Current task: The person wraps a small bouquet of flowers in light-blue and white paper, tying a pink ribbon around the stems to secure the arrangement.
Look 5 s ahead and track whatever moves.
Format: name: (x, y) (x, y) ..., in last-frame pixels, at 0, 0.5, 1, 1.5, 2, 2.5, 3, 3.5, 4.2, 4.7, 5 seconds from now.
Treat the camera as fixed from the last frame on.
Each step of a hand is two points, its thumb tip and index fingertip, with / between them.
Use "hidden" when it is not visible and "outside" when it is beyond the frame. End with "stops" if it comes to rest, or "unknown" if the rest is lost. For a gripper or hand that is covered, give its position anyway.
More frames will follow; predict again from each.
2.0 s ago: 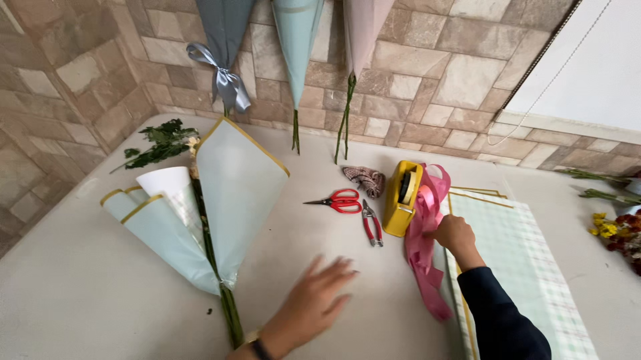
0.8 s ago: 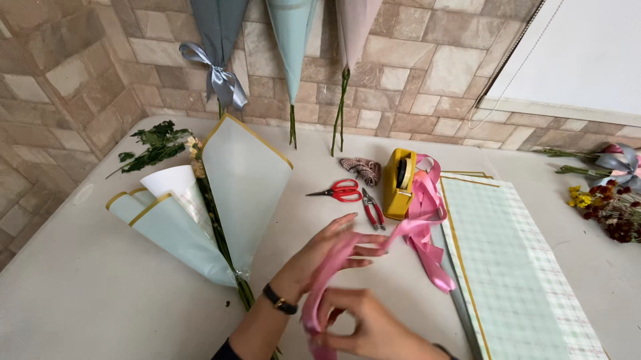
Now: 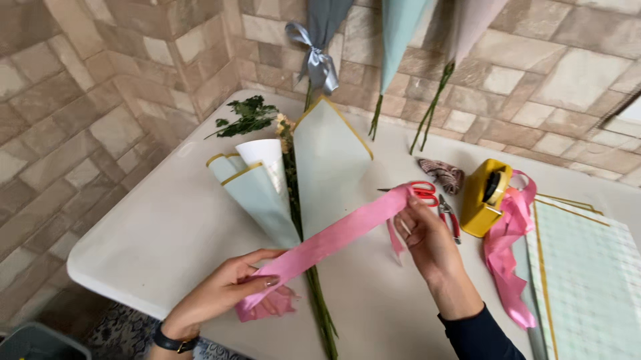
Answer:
pink satin ribbon: (325, 243) (282, 245) (273, 260) (274, 256) (292, 251) (298, 244) (297, 239) (294, 250) stops
flower bouquet in light-blue and white paper: (294, 203) (294, 203) (294, 203) (294, 203) (294, 203) (287, 191) (287, 188) (282, 182) (286, 187) stops
left hand: (275, 280)/(288, 254) (208, 278)/(215, 283) (202, 263)/(193, 232) (276, 268)/(276, 255) (283, 257)/(286, 251) (289, 259)/(300, 247) (290, 240)/(296, 247) (255, 199)/(249, 192) (271, 153)/(269, 144) (276, 172)/(266, 157) (247, 204)/(262, 161)
right hand: (412, 202)/(409, 197) (411, 188)/(409, 185) (398, 211)/(430, 198) (328, 244)/(328, 236) (326, 245)/(322, 239) (313, 242)/(303, 239) (309, 221)/(313, 220) (307, 185)/(314, 167) (297, 160)/(307, 142) (296, 165)/(303, 152) (294, 164)/(302, 152)

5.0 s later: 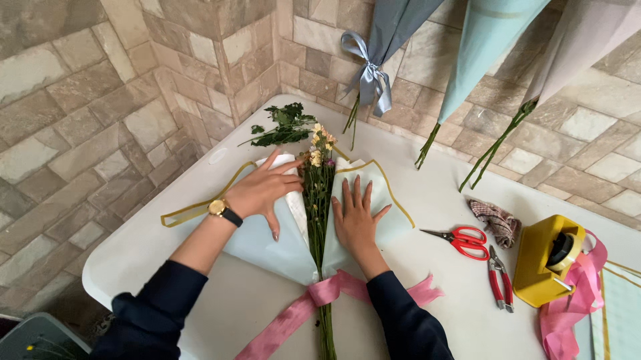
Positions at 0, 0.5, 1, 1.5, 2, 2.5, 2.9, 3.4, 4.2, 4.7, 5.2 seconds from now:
pink satin ribbon: (322, 292) (322, 292) (322, 292) (322, 292) (322, 292) (322, 292) (321, 292) (321, 304) (448, 315) (461, 273) (438, 285)
left hand: (278, 241)/(299, 192) (302, 223)/(314, 172) (249, 212)/(222, 201) (263, 245)/(241, 229) (275, 243)/(258, 216) (255, 230)/(254, 217) (288, 312)/(285, 297) (280, 319)/(276, 318) (363, 341)/(372, 304) (343, 343)/(316, 314) (337, 340)/(324, 336)
right hand: (334, 197)/(343, 182) (335, 196)/(345, 178) (343, 190)/(356, 162) (282, 242)/(294, 231) (278, 248)/(292, 230) (322, 255)/(318, 232) (341, 312)/(338, 279) (353, 322)/(368, 315) (513, 294)/(514, 293) (377, 347)/(359, 308) (362, 326)/(334, 316)

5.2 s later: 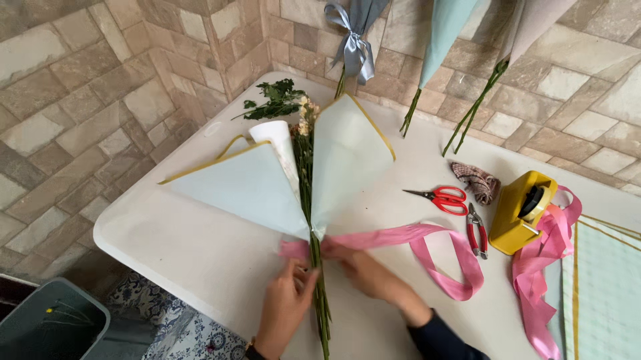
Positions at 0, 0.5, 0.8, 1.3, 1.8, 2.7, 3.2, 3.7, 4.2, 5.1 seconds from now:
pink satin ribbon: (416, 234) (395, 235) (367, 232) (349, 228) (335, 230) (340, 227) (287, 242) (273, 248) (283, 275) (293, 283)
flower bouquet in light-blue and white paper: (306, 186) (307, 187) (307, 187) (307, 187) (307, 187) (307, 187) (307, 187) (318, 202) (326, 224) (324, 224)
left hand: (319, 273)/(308, 273) (294, 250)/(287, 256) (264, 235)/(262, 234) (217, 229)/(219, 234) (197, 219)/(197, 224) (165, 173)/(166, 172) (215, 177)/(192, 164) (220, 197)/(211, 174) (224, 227)/(221, 212) (251, 230)/(237, 208)
right hand: (341, 263)/(316, 255) (403, 228)/(408, 257) (390, 222)/(389, 234) (367, 226)/(381, 207) (362, 247)/(354, 210) (375, 217)/(375, 214) (345, 220)/(354, 221) (327, 277)/(341, 266) (345, 312)/(363, 301) (431, 247)/(424, 242)

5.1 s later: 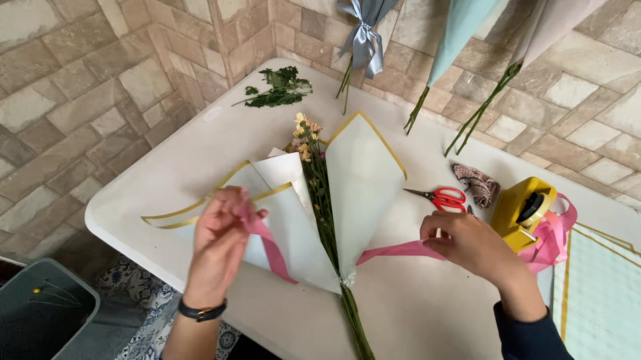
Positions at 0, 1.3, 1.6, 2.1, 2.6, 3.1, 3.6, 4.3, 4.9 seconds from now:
pink satin ribbon: (290, 279) (326, 283) (322, 281) (340, 257) (342, 258) (344, 261) (354, 254) (353, 256) (348, 273)
left hand: (251, 224)/(238, 201) (253, 198)/(266, 189) (247, 194)/(258, 185) (338, 214)/(352, 207) (335, 212)/(340, 192) (328, 246)/(334, 203) (332, 230)/(327, 237) (349, 271)/(350, 268) (326, 263)/(340, 256)
right hand: (430, 249)/(423, 243) (402, 232)/(408, 225) (378, 227)/(385, 222) (367, 228)/(367, 215) (353, 228)/(348, 224) (349, 239)/(340, 232) (366, 229)/(352, 222) (384, 221)/(364, 226) (351, 273)/(349, 278)

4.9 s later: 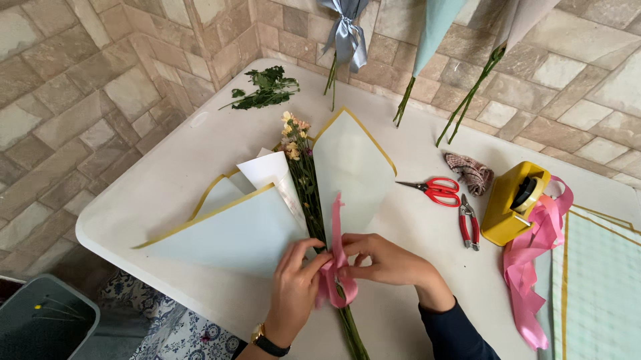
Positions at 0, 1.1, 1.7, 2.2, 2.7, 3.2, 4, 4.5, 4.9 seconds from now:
pink satin ribbon: (337, 272) (345, 272) (342, 272) (340, 283) (335, 287) (333, 282) (327, 259) stops
left hand: (316, 263)/(329, 255) (324, 291)/(321, 269) (297, 291)/(285, 293) (310, 311)/(294, 288) (326, 309)/(316, 285) (323, 303)/(312, 274) (313, 281)/(310, 251) (311, 269)/(284, 235) (309, 269)/(268, 235)
right hand: (340, 272)/(339, 277) (371, 252)/(370, 256) (392, 245)/(402, 248) (395, 250)/(407, 221) (349, 288)/(358, 279) (347, 285)/(350, 277) (343, 256)/(331, 257) (344, 257)/(342, 252) (343, 258)/(338, 255)

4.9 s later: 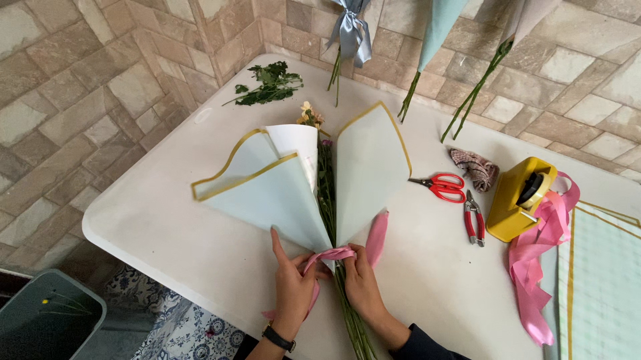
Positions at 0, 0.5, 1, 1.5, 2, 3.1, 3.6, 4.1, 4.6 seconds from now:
pink satin ribbon: (332, 254) (328, 258) (324, 258) (323, 254) (320, 253) stops
flower bouquet in light-blue and white paper: (325, 202) (320, 204) (316, 204) (316, 200) (314, 197) (308, 193) (311, 191) (308, 192) (306, 197)
left hand: (315, 262)/(273, 229) (310, 261)/(271, 230) (308, 259)/(270, 228) (310, 259)/(281, 213) (304, 260)/(289, 215) (308, 270)/(301, 254) (311, 262)/(309, 252) (303, 247)/(305, 244) (301, 248)/(303, 248)
right hand: (348, 252)/(344, 249) (342, 258)/(331, 257) (341, 256)/(332, 268) (339, 250)/(331, 258) (342, 246)/(340, 250) (338, 249)/(326, 246) (324, 248)/(331, 247) (322, 270)/(326, 244) (320, 275)/(324, 250)

